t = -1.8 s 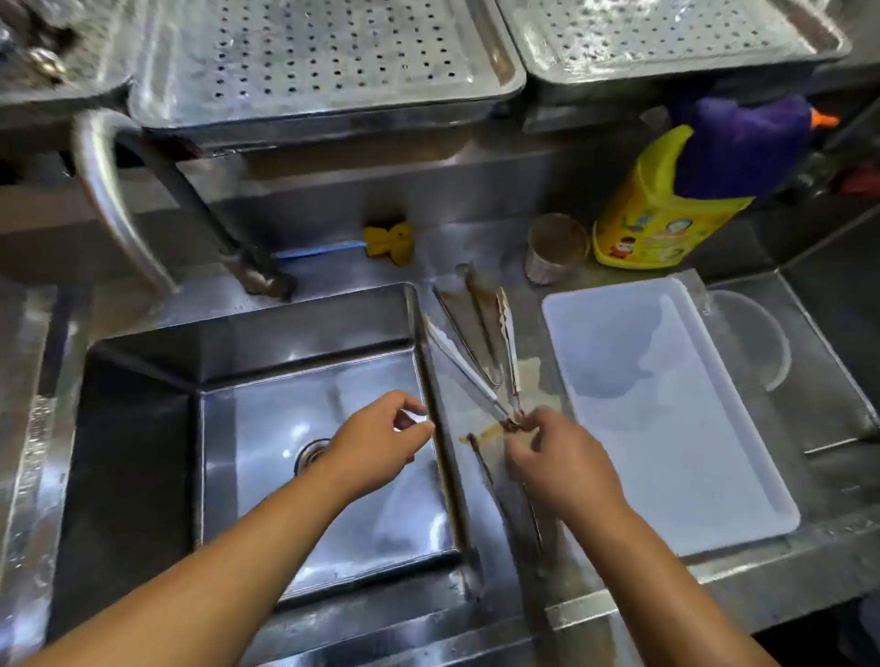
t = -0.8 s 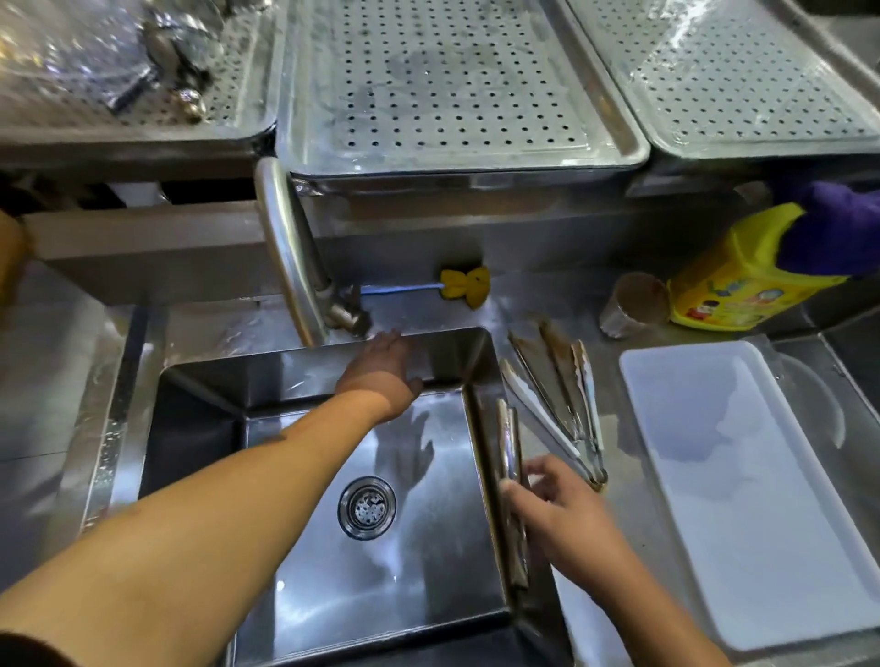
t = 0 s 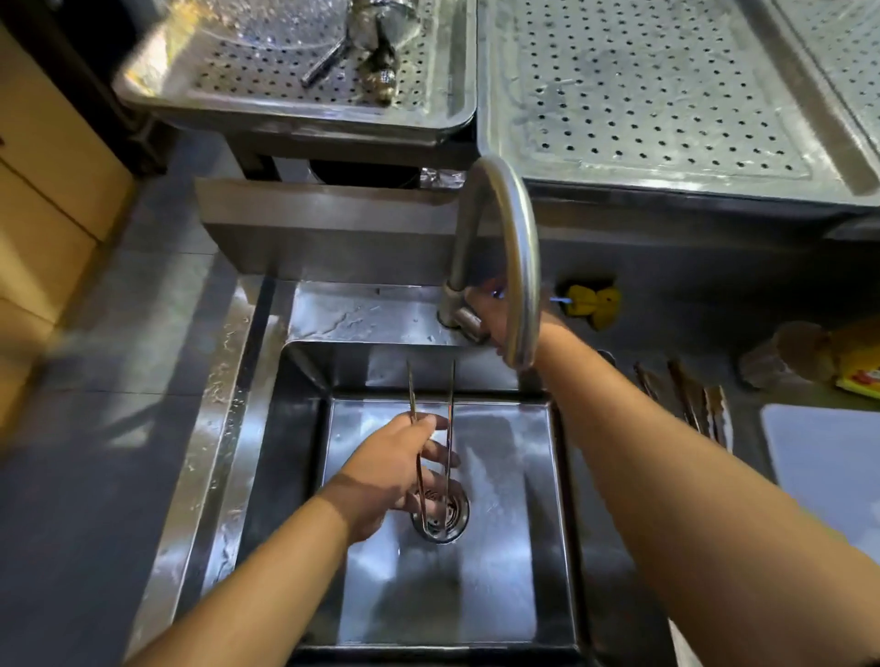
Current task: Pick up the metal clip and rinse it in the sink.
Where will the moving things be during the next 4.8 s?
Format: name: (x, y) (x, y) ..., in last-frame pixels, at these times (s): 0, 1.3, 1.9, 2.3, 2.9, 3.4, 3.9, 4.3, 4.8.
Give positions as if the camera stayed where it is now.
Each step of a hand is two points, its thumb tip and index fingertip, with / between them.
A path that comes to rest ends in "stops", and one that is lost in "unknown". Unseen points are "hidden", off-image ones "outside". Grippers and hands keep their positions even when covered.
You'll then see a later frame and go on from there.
small metal tongs: (432, 451) (450, 438) (459, 453) (449, 440) (482, 442) (466, 447) (474, 455) (478, 428) (483, 432)
left hand: (430, 417)/(448, 427) (454, 420)/(468, 430) (450, 438)/(457, 459) (453, 416)/(457, 450) (480, 441)/(482, 446) (458, 455)/(457, 462) (471, 415)/(468, 430) (483, 433)/(495, 430) (501, 419)/(466, 418)
right hand: (461, 291)/(472, 298) (455, 415)/(446, 407) (466, 404)/(457, 397) (466, 398)/(456, 410) (485, 410)/(482, 410) (475, 392)/(463, 407) (482, 442)/(475, 457) (480, 455)/(492, 443) (474, 468)/(487, 441)

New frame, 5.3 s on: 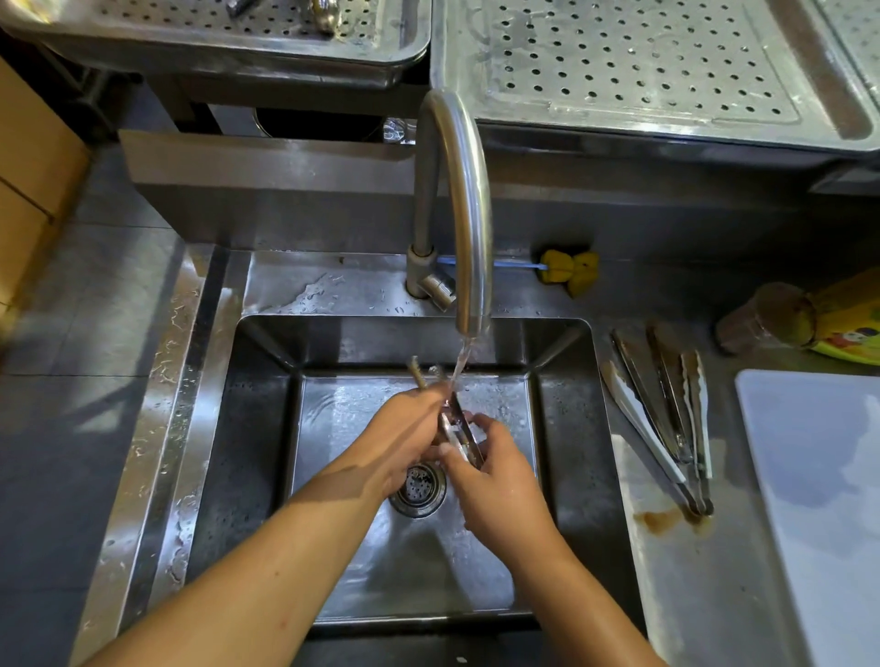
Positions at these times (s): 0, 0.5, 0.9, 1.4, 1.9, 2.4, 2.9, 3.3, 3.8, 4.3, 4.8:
small metal tongs: (451, 417) (429, 428) (431, 430) (451, 396) (447, 387) (440, 381) (406, 410) (425, 414) (407, 432) (449, 394) (461, 387)
left hand: (456, 385)/(463, 400) (423, 398)/(433, 407) (425, 395)/(428, 411) (450, 384)/(453, 373) (437, 368)/(463, 394) (451, 379)/(458, 394) (424, 384)/(437, 397) (452, 391)/(451, 399) (423, 388)/(430, 431) (450, 403)/(452, 421) (459, 424)/(450, 418)
right hand: (444, 442)/(455, 420) (436, 387)/(431, 420) (431, 358)/(418, 362) (472, 388)/(456, 403) (438, 385)/(447, 369) (438, 419)/(448, 379) (437, 364)/(433, 403) (437, 343)/(425, 369) (425, 370)/(412, 374) (474, 351)/(450, 359) (455, 362)/(451, 375)

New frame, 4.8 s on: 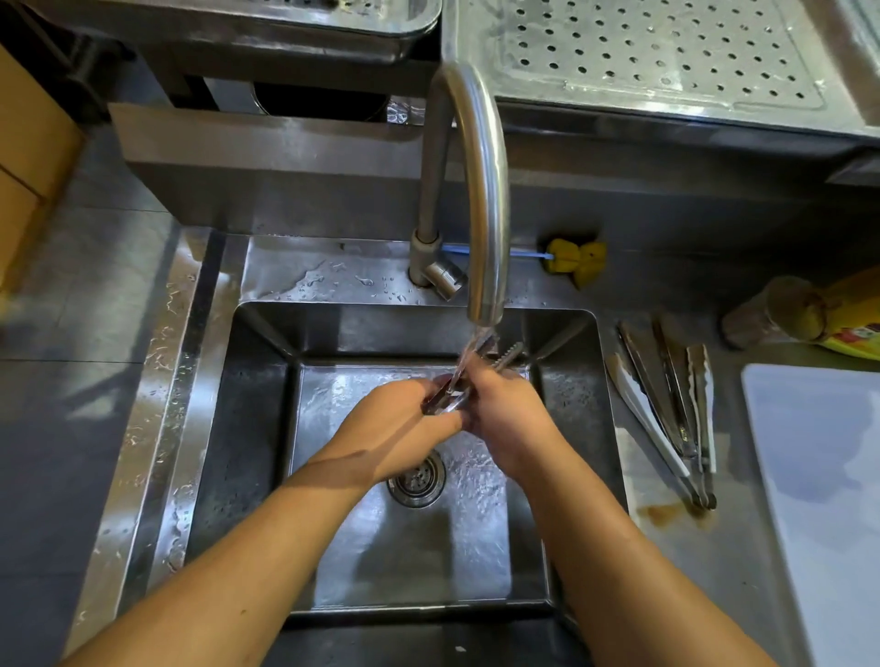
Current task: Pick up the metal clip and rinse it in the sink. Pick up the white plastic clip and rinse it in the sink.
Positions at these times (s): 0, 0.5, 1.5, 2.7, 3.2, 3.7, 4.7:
small metal tongs: (467, 378) (385, 442) (352, 473) stops
white plastic tongs: (677, 425) (677, 425) (677, 425) (677, 425) (677, 425) (733, 391) (651, 368)
left hand: (463, 416)/(454, 410) (400, 458)/(371, 469) (362, 474)/(344, 480) (415, 339)/(396, 278) (416, 349)/(394, 282) (410, 353)/(394, 281) (406, 346)/(403, 264)
right hand: (459, 352)/(454, 366) (434, 259)/(432, 270) (466, 353)/(475, 288) (467, 353)/(474, 292) (500, 424)/(504, 384) (639, 428)/(695, 404) (563, 423)/(583, 384)

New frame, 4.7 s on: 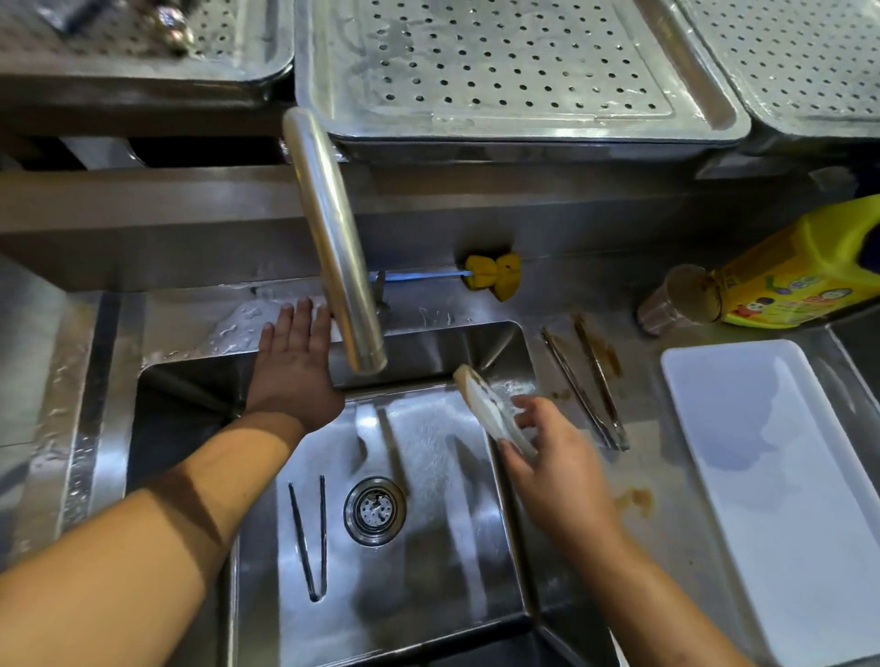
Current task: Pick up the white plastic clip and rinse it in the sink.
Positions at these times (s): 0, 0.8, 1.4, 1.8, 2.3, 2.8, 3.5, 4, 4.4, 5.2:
white plastic tongs: (498, 417) (356, 429) (311, 401) (311, 400) (330, 460) (334, 514) (320, 540) (321, 481) (325, 475) (339, 445)
metal faucet lever: (380, 293) (380, 293) (380, 293) (372, 294) (353, 314) stops
left hand: (335, 385)/(320, 302) (325, 368)/(324, 352) (348, 381)/(350, 375) (352, 381)/(351, 390) (372, 433)/(368, 447) (355, 490)/(362, 522) (326, 520)/(335, 535) (311, 446)/(314, 437) (325, 441)/(328, 429) (326, 415)/(330, 412)
right hand: (498, 441)/(511, 399) (371, 426)/(376, 401) (373, 346)/(373, 335) (377, 283)/(387, 300) (381, 346)/(387, 349) (364, 426)/(352, 424) (357, 434)/(357, 440) (359, 423)/(355, 449) (359, 423)/(350, 455) (371, 432)/(358, 445)

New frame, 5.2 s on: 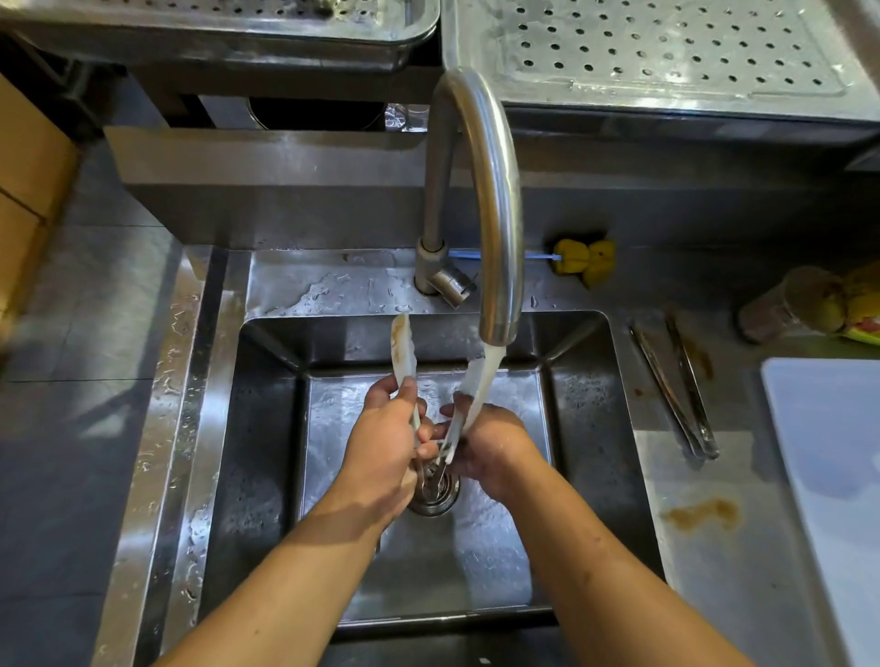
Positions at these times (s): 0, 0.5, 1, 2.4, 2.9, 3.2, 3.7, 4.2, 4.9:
white plastic tongs: (435, 413) (435, 431) (429, 460) (438, 468) (495, 504) (505, 499) (477, 491) (515, 486) (493, 456)
left hand: (411, 383)/(415, 381) (414, 404)/(421, 407) (403, 450)/(424, 462) (426, 431)/(427, 447) (471, 413)/(478, 437) (496, 442)/(480, 440) (474, 434)/(476, 451) (480, 482)/(480, 467) (474, 437)/(482, 451)
right hand: (450, 406)/(436, 416) (466, 402)/(448, 438) (459, 378)/(441, 402) (445, 443)/(434, 454) (496, 519)/(475, 508) (513, 489)/(509, 507) (450, 505)/(456, 511) (530, 475)/(528, 473) (490, 441)/(491, 437)

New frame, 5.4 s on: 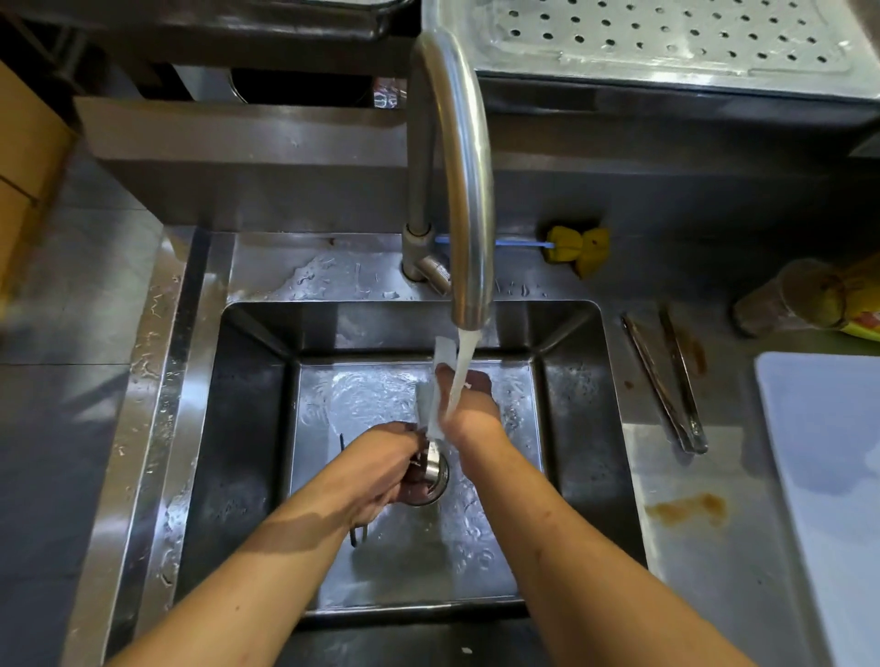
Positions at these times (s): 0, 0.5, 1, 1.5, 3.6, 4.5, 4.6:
white plastic tongs: (435, 413) (432, 439) (404, 458) (375, 437) (357, 471) stops
metal faucet lever: (445, 272) (445, 272) (445, 272) (455, 256) (476, 259) hidden hidden
left hand: (427, 450)/(448, 450) (449, 421)/(453, 441) (421, 424)/(419, 458) (388, 419)/(379, 453) (385, 397)/(367, 379) (401, 339)/(389, 272) (400, 339)/(393, 274)
right hand: (437, 358)/(443, 382) (434, 398)/(420, 413) (424, 398)/(429, 396) (459, 303)/(470, 276) (485, 323)/(509, 265) (490, 416)/(487, 385) (527, 442)/(524, 417)

